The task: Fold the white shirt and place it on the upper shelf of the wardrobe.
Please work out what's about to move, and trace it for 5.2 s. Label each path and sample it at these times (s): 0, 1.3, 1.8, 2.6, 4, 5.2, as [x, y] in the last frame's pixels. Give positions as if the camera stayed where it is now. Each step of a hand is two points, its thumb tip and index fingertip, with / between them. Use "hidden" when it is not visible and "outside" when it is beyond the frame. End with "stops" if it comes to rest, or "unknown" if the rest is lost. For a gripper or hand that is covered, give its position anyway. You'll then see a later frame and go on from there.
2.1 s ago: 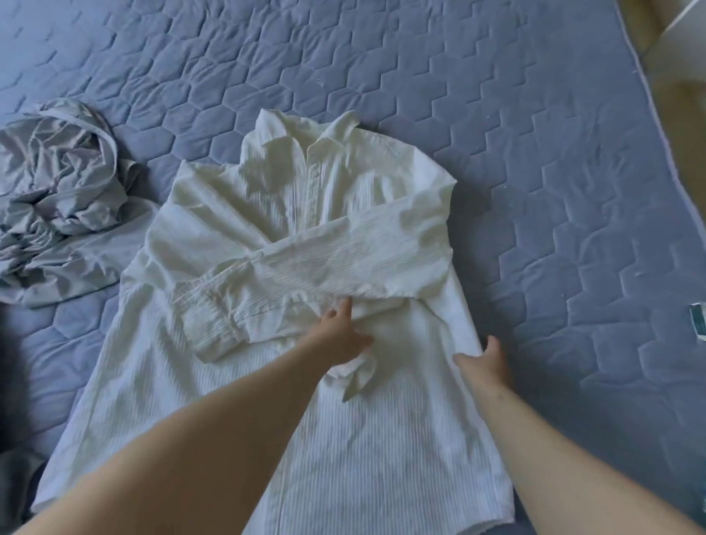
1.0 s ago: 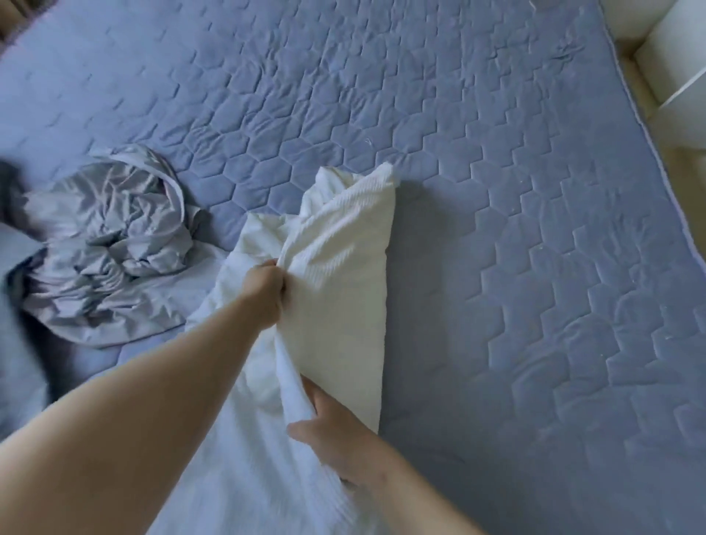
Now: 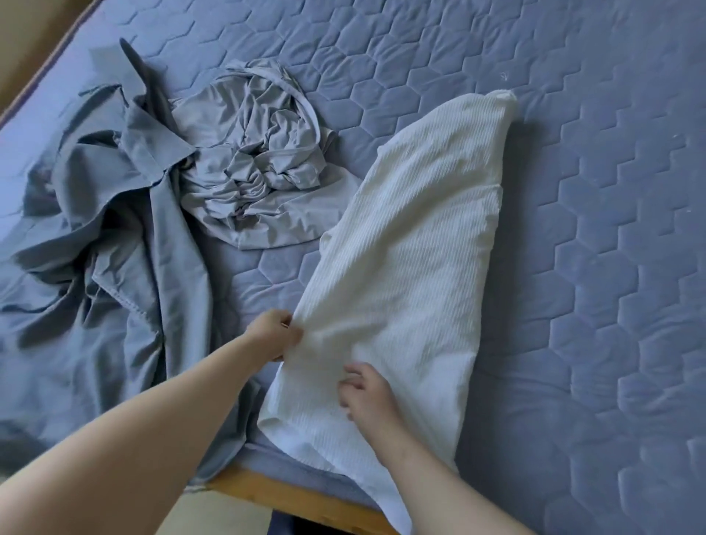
white ribbed shirt: [397, 292] [407, 295] [454, 283] [474, 162] [451, 230] [591, 269]
left hand: [297, 336]/[298, 338] [319, 376]/[320, 383] [376, 286]/[379, 301] [434, 24]/[433, 15] [422, 216]/[385, 207] [566, 233]/[511, 220]
right hand: [339, 384]/[338, 363] [444, 446]/[426, 445] [526, 370]/[497, 351] [606, 70]/[591, 47] [502, 214]/[507, 232] [693, 270]/[664, 262]

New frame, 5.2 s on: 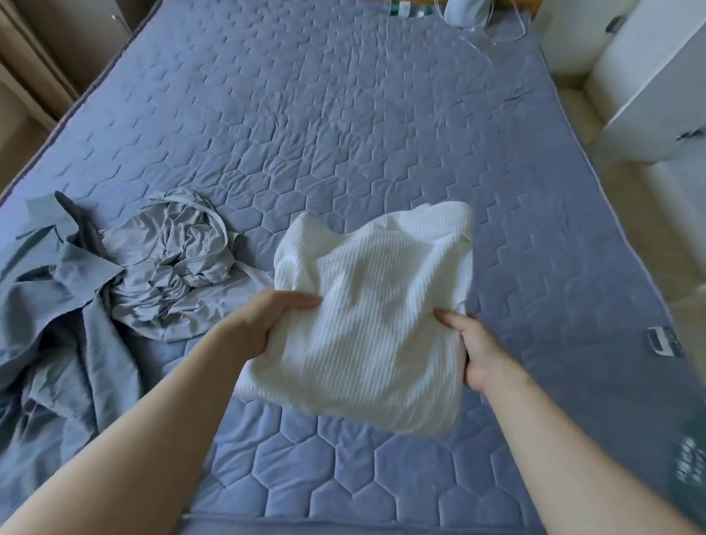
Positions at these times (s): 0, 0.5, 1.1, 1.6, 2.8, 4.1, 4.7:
white ribbed shirt: [370, 320] [460, 474] outside outside outside outside outside
left hand: [328, 307]/[322, 298] [421, 410]/[410, 394] outside outside outside outside outside
right hand: [429, 309]/[419, 306] [561, 483]/[535, 471] outside unknown

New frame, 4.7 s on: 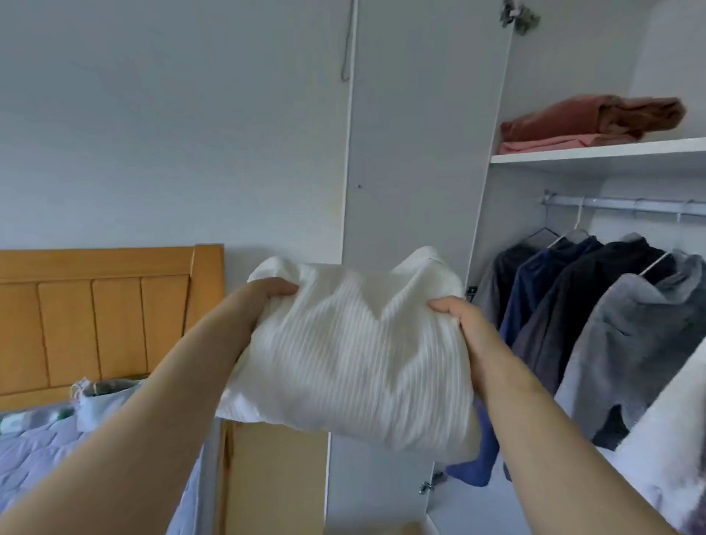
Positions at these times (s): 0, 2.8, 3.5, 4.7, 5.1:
white ribbed shirt: [359, 353] outside outside [682, 115] [682, 115]
left hand: [298, 291]/[292, 296] [695, 67]/[692, 73] [664, 122]/[679, 99] outside outside
right hand: [420, 305]/[408, 316] outside outside outside outside

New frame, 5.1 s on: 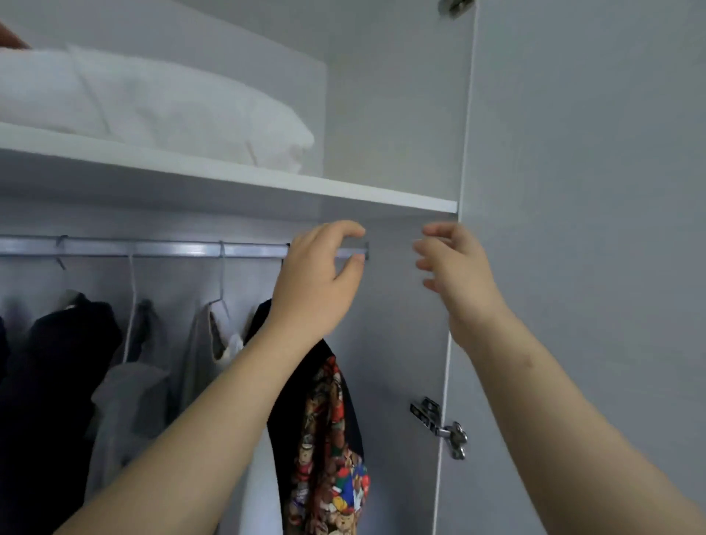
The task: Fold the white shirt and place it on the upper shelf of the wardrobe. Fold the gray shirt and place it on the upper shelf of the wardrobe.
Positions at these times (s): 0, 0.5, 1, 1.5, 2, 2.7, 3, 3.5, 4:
left hand: [356, 247]/[364, 224] [601, 398]/[621, 397] unknown
right hand: [415, 236]/[419, 223] [701, 430]/outside unknown

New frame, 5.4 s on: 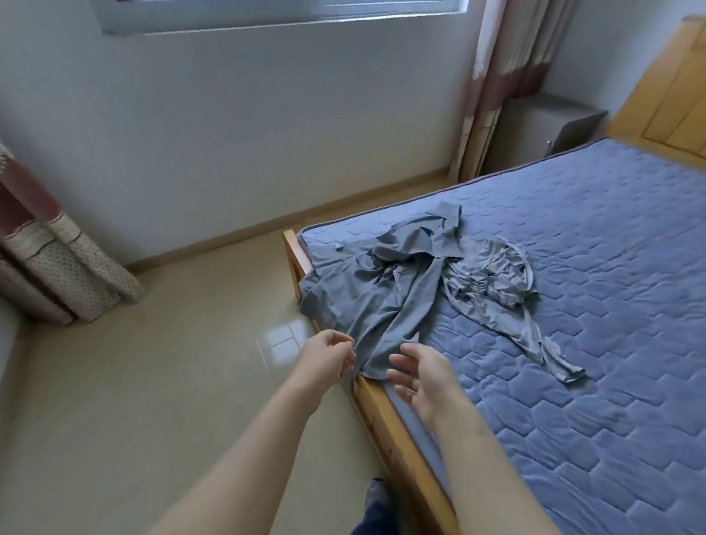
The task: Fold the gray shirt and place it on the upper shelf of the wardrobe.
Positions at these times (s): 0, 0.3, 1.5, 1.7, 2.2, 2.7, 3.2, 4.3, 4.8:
gray collared shirt: [381, 287] [381, 287] [392, 278] [399, 245] [414, 244] [467, 291] [470, 286] [494, 272] [508, 269]
left hand: [345, 346]/[353, 348] [387, 259]/[392, 260] [397, 240]/[402, 246] [429, 238]/[431, 237] [463, 267]/[467, 277] [505, 259]/[512, 264] [524, 255]/[538, 249] [522, 243]/[523, 237] [512, 174]/[519, 180]
right hand: [401, 353]/[396, 355] [432, 263]/[430, 262] [426, 258]/[425, 255] [448, 246]/[438, 248] [486, 281]/[484, 263] [564, 265]/[547, 262] [562, 251]/[558, 247] [592, 207]/[596, 208] [680, 255]/[678, 263]

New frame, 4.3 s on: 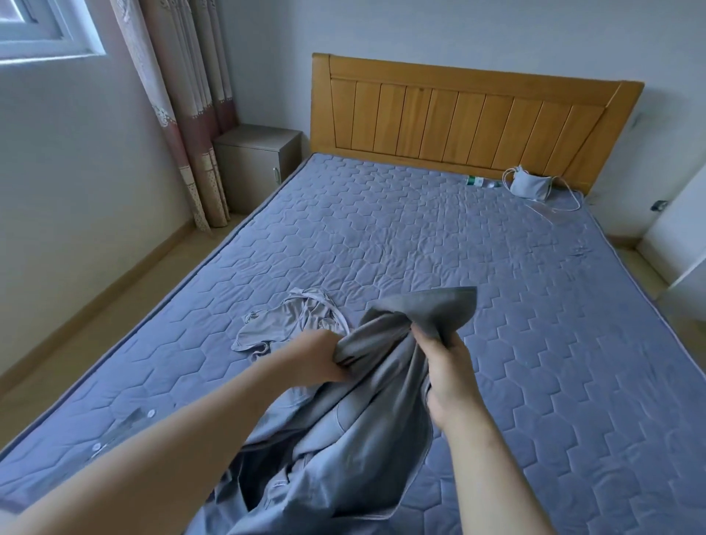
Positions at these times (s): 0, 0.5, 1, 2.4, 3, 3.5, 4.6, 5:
gray collared shirt: [342, 430] [360, 437] outside [528, 369] [528, 369] [484, 404] [481, 403] [469, 388]
left hand: [349, 374]/[342, 356] [288, 297]/[301, 299] [350, 150]/[359, 154] [531, 290]/[503, 259] [428, 397]/[428, 395] [409, 439]/[418, 446] [440, 436]/[432, 434] [396, 380]/[396, 385]
right hand: [403, 319]/[405, 314] [509, 348]/[504, 348] outside [558, 284]/[581, 273] [492, 423]/[497, 410] [429, 430]/[444, 425] [455, 429]/[455, 424] [427, 421]/[435, 425]

